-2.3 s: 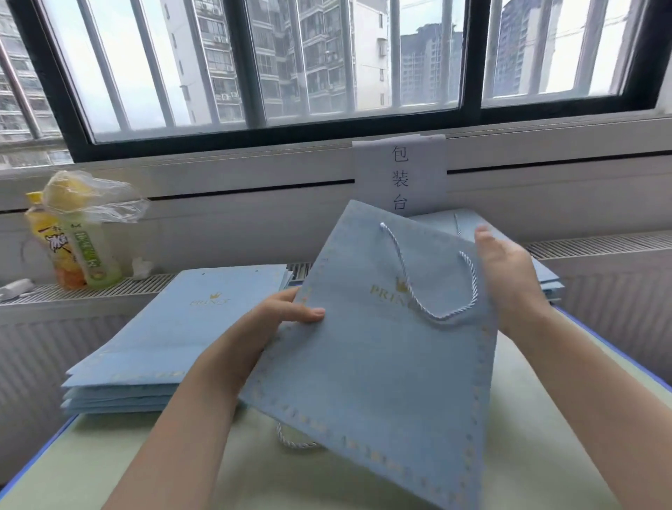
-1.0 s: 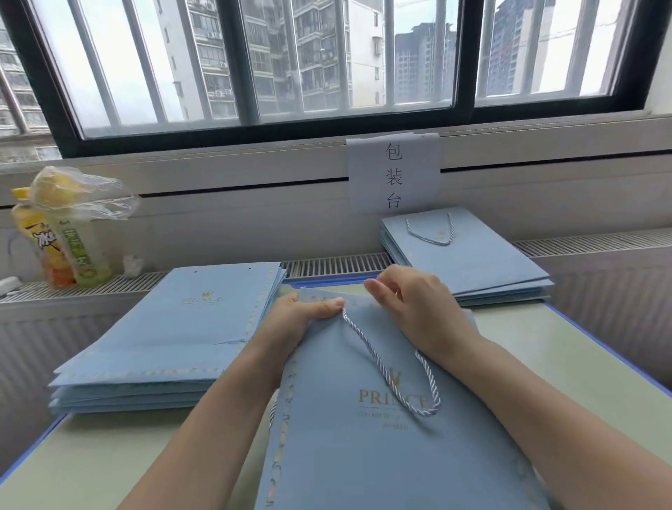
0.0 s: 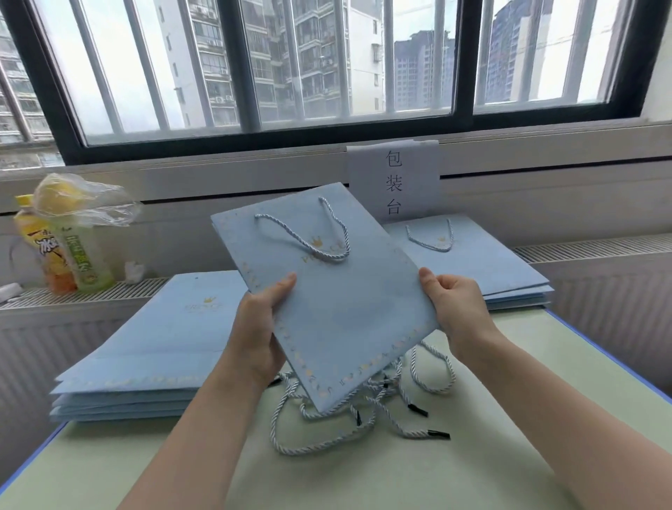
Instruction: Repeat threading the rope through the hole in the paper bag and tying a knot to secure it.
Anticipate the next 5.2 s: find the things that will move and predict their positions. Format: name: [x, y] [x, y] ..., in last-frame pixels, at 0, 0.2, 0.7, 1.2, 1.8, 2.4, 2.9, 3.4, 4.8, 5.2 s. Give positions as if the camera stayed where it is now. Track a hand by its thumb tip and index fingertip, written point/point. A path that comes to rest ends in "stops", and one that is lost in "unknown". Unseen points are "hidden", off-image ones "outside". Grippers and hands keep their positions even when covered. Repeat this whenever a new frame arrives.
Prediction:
light blue paper gift bag: [328, 292] [332, 290] [321, 266] [450, 238] [464, 255] [451, 267] stops
light blue paper gift bag: [168, 328] [168, 328] [168, 328] [168, 328] [168, 328] [177, 335] [173, 337] [173, 339] [367, 317] [402, 394]
twisted silver-blue rope with black tips: hidden hidden hidden [434, 380] [434, 380] [443, 357] [408, 351] [408, 374] hidden [453, 307]
left hand: [293, 275]/[308, 265] [299, 283]/[309, 273] [277, 273]/[292, 262] [314, 310]/[333, 300] [316, 318]/[337, 313] [255, 323]/[254, 300] [250, 324]/[241, 322] [254, 324]/[248, 327] [297, 282]/[270, 257] [307, 288]/[295, 277]
right hand: [418, 266]/[418, 300] [427, 270]/[414, 291] [371, 298]/[359, 317] [456, 276]/[452, 280] [483, 291]/[490, 287] [345, 352]/[353, 341] [394, 278]/[381, 279] [371, 292]/[357, 299] [430, 266]/[417, 290] [471, 261]/[446, 222]

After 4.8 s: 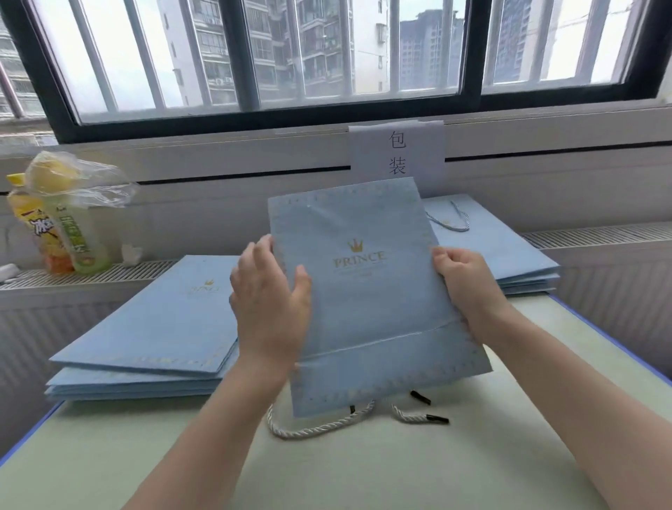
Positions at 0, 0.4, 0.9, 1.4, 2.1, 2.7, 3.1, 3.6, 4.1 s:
light blue paper gift bag: [370, 294] [404, 375] [437, 406] [429, 405] [426, 413] [433, 413] [434, 420] [434, 423] [435, 432]
twisted silver-blue rope with black tips: hidden [457, 291] [483, 332] [474, 331] [461, 345] [354, 305] [383, 270] [395, 260] [389, 309]
left hand: [297, 264]/[269, 238] [307, 270]/[294, 259] [338, 297]/[347, 283] [330, 285]/[341, 293] [323, 261]/[323, 310] [340, 289]/[300, 319] [325, 315]/[293, 334] [340, 311]/[314, 323] [344, 328]/[334, 339]
right hand: [434, 249]/[419, 274] [476, 244]/[452, 203] [365, 287]/[358, 290] [356, 307]/[360, 314] [331, 314]/[338, 309] [360, 282]/[353, 285] [425, 229]/[412, 219] [439, 220]/[444, 206] [370, 269]/[362, 251]

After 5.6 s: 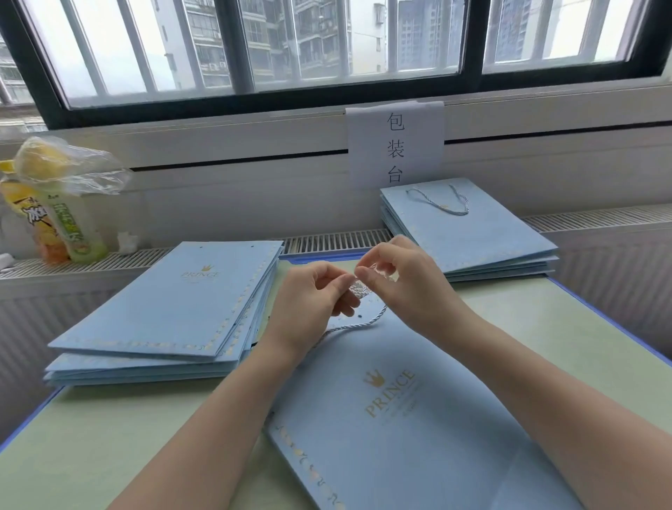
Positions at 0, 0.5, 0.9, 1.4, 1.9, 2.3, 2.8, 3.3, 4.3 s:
light blue paper gift bag: [425, 421] [425, 421] [424, 420] [418, 418] [419, 419] [422, 423] [425, 424] [424, 425] [389, 311]
twisted silver-blue rope with black tips: [373, 319] [386, 332] [375, 336] [361, 330] [361, 332] [363, 329] [364, 332] [367, 328] [384, 253]
left hand: [353, 273]/[358, 285] [340, 272]/[348, 283] [340, 306]/[347, 310] [323, 307]/[347, 308] [329, 311]/[350, 309] [332, 325]/[363, 312] [350, 328]/[365, 324] [339, 301]/[337, 323] [268, 243]/[258, 271]
right hand: [355, 269]/[358, 272] [362, 282]/[363, 283] [364, 291]/[363, 292] [369, 281]/[365, 288] [357, 291]/[353, 296] [356, 295]/[353, 299] [357, 295]/[349, 299] [365, 268]/[353, 275] [430, 226]/[421, 215]

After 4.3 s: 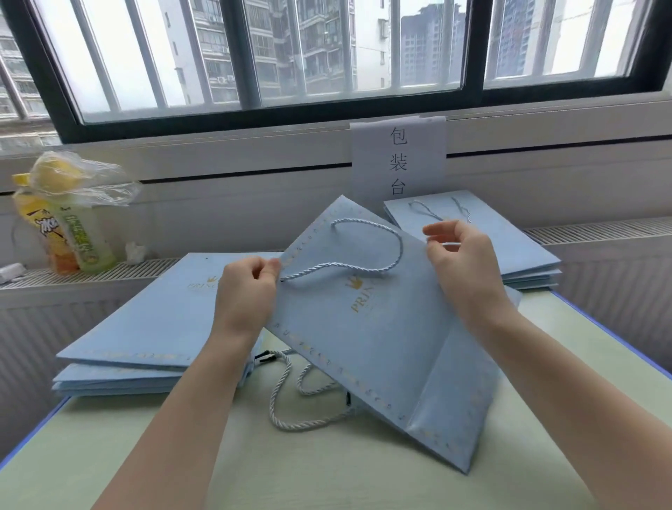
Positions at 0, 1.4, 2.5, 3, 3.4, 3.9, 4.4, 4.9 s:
light blue paper gift bag: [391, 326] [288, 251] [376, 310] [412, 378] [425, 412] stops
twisted silver-blue rope with black tips: hidden hidden hidden [502, 330] [360, 276] [368, 270] [355, 295] [352, 298]
left hand: [273, 256]/[262, 284] [260, 256]/[267, 250] [311, 265]/[332, 267] [306, 266]/[301, 259] [353, 303]/[356, 279] [347, 289]/[356, 306] [354, 286]/[355, 312] [344, 279]/[356, 306]
right hand: [432, 240]/[423, 230] [412, 273]/[407, 233] [436, 245]/[429, 256] [446, 251]/[434, 258] [374, 273]/[369, 279] [390, 254]/[385, 267] [359, 288]/[360, 299] [369, 291]/[351, 298]

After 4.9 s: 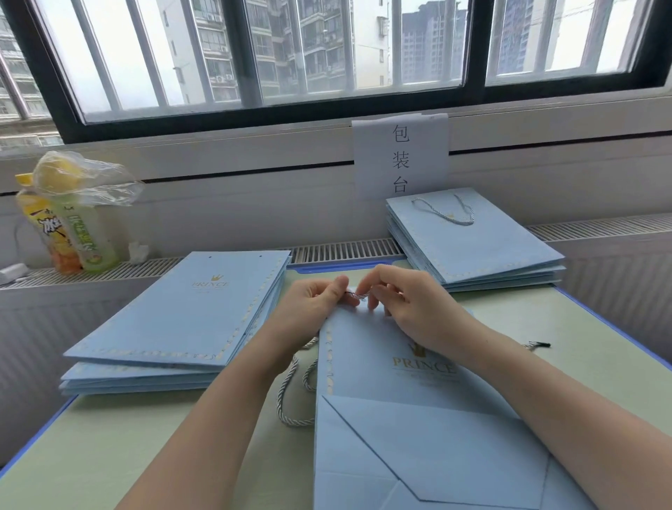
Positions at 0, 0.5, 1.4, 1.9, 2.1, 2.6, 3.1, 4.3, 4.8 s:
light blue paper gift bag: [433, 405] [433, 405] [423, 417] [422, 424] [421, 426] [419, 434] [419, 432] [411, 431] [413, 436]
twisted silver-blue rope with black tips: [357, 295] [377, 282] [381, 297] [377, 305] [373, 306] [366, 306] [355, 312] [365, 258] [399, 341]
left hand: [349, 276]/[362, 303] [363, 294]/[365, 305] [337, 286]/[340, 289] [331, 271]/[344, 292] [331, 269]/[345, 295] [333, 263]/[320, 310] [331, 269]/[308, 305] [330, 251]/[327, 283] [380, 329]/[376, 306]
right hand: [375, 288]/[357, 295] [363, 285]/[358, 283] [358, 298]/[354, 300] [352, 308]/[345, 306] [347, 309]/[347, 289] [340, 309]/[345, 297] [348, 311]/[356, 303] [432, 248]/[412, 238] [401, 256]/[398, 263]

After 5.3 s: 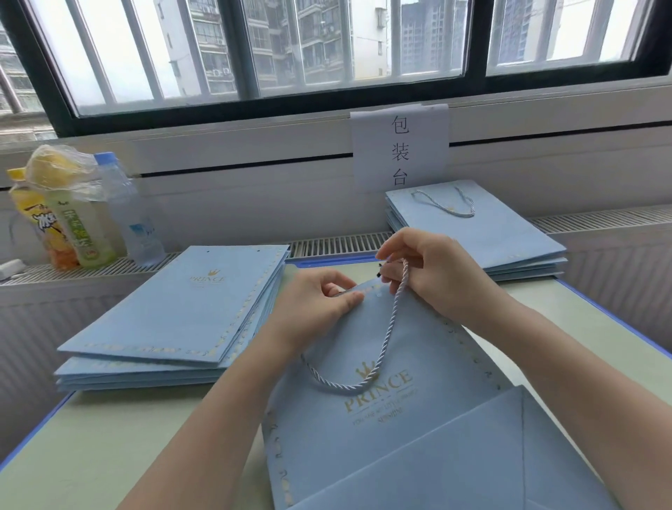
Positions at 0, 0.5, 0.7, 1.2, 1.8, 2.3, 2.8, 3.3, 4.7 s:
light blue paper gift bag: [404, 421] [404, 431] [407, 438] [402, 446] [383, 450] [384, 458] [390, 462] [403, 470] [426, 401]
twisted silver-blue rope with black tips: [380, 360] [383, 380] [389, 387] [384, 395] [372, 419] [373, 423] [369, 428] [376, 453] [426, 322]
left hand: [362, 292]/[360, 292] [366, 303]/[365, 306] [369, 306]/[370, 310] [366, 293]/[365, 309] [370, 287]/[379, 317] [396, 318]/[382, 319] [373, 347]/[387, 316] [375, 353]/[383, 331] [445, 359]/[434, 376]
right hand: [381, 266]/[378, 265] [386, 288]/[377, 300] [394, 290]/[382, 303] [368, 305]/[375, 305] [362, 334]/[369, 310] [365, 335]/[374, 317] [362, 322]/[373, 319] [359, 322]/[361, 316] [437, 255]/[433, 253]

